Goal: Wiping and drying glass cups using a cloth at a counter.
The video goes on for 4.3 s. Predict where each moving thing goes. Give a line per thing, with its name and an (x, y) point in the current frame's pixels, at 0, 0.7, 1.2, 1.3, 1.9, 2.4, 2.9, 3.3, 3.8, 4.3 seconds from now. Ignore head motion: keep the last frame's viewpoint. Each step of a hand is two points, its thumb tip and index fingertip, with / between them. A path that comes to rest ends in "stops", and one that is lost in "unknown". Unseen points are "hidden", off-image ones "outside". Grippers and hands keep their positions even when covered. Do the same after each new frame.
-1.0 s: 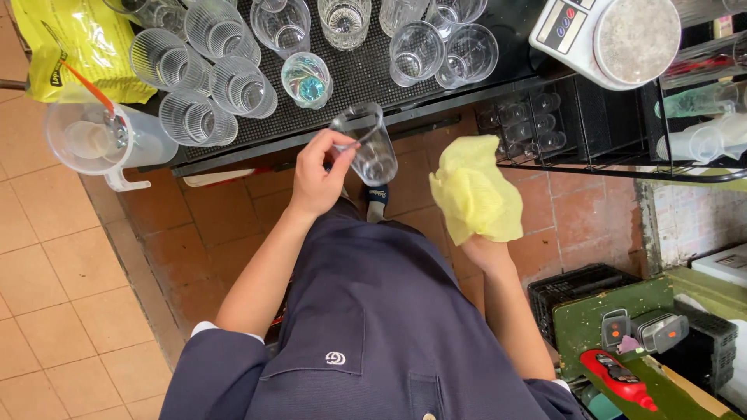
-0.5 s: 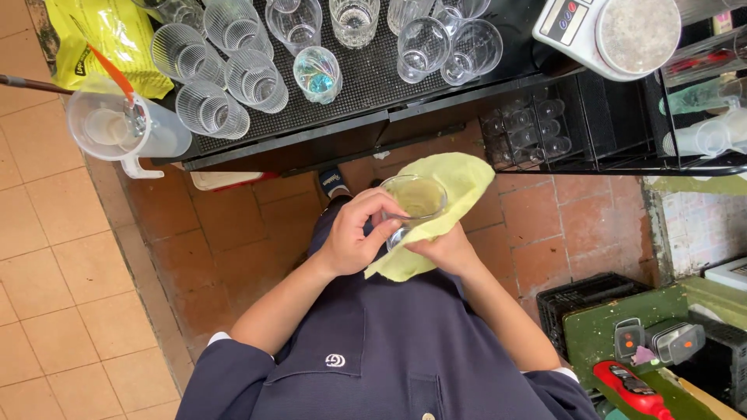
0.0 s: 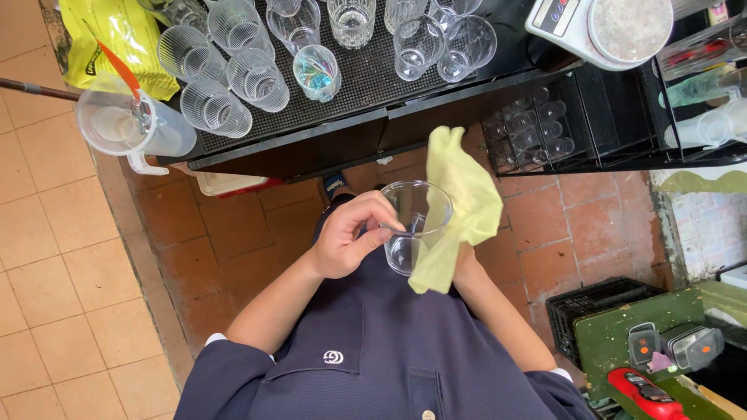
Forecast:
clear glass cup: (414, 225) (421, 237) (443, 258) (439, 256) (429, 217) (424, 232) (404, 222) (386, 236) (343, 194) (285, 189)
yellow cloth: (458, 208) (446, 204) (444, 230) (442, 222) (461, 211) (432, 222) (420, 214) (423, 209) (367, 181) (287, 176)
left hand: (390, 234)/(395, 231) (397, 247)/(403, 243) (407, 258)/(417, 252) (405, 261)/(416, 253) (427, 254)/(429, 244) (417, 268)/(423, 260) (400, 258)/(405, 250) (370, 264)/(370, 255) (336, 222)/(334, 213) (264, 204)/(260, 198)
right hand: (419, 233)/(432, 202) (448, 225)/(422, 208) (420, 259)/(409, 229) (438, 273)/(402, 232) (408, 255)/(426, 203) (408, 285)/(408, 218) (401, 248)/(401, 207) (396, 228)/(405, 196) (373, 240)/(353, 194) (302, 227)/(291, 172)

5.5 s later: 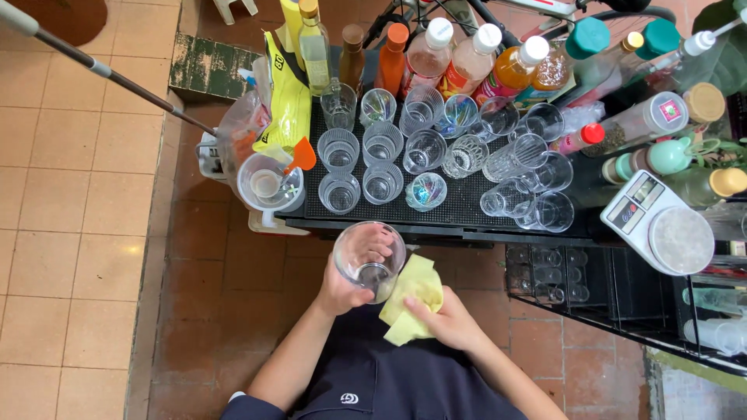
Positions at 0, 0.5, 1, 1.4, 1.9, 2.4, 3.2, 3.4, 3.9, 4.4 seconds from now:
clear glass cup: (370, 261) (429, 301) (444, 302) (447, 303) (450, 318) (444, 311) (433, 299) (435, 294) (443, 318) (439, 304)
yellow cloth: (413, 299) (459, 277) (459, 298) (461, 313) (451, 317) (459, 317) (455, 305) (464, 305) (450, 322) (456, 312)
left hand: (378, 303)/(378, 240) (439, 335)/(442, 264) (454, 333)/(454, 272) (449, 294)/(445, 267) (436, 345)/(439, 279) (429, 308)/(432, 278) (418, 319)/(423, 266) (419, 305)/(421, 271) (430, 330)/(436, 285) (426, 319)/(432, 263)
right hand: (406, 303)/(397, 299) (433, 330)/(436, 308) (438, 329)/(433, 310) (427, 336)/(428, 308) (454, 350)/(443, 316) (431, 348)/(426, 321) (435, 338)/(435, 317) (439, 335)/(444, 317) (442, 364)/(431, 325) (438, 350)/(433, 326)

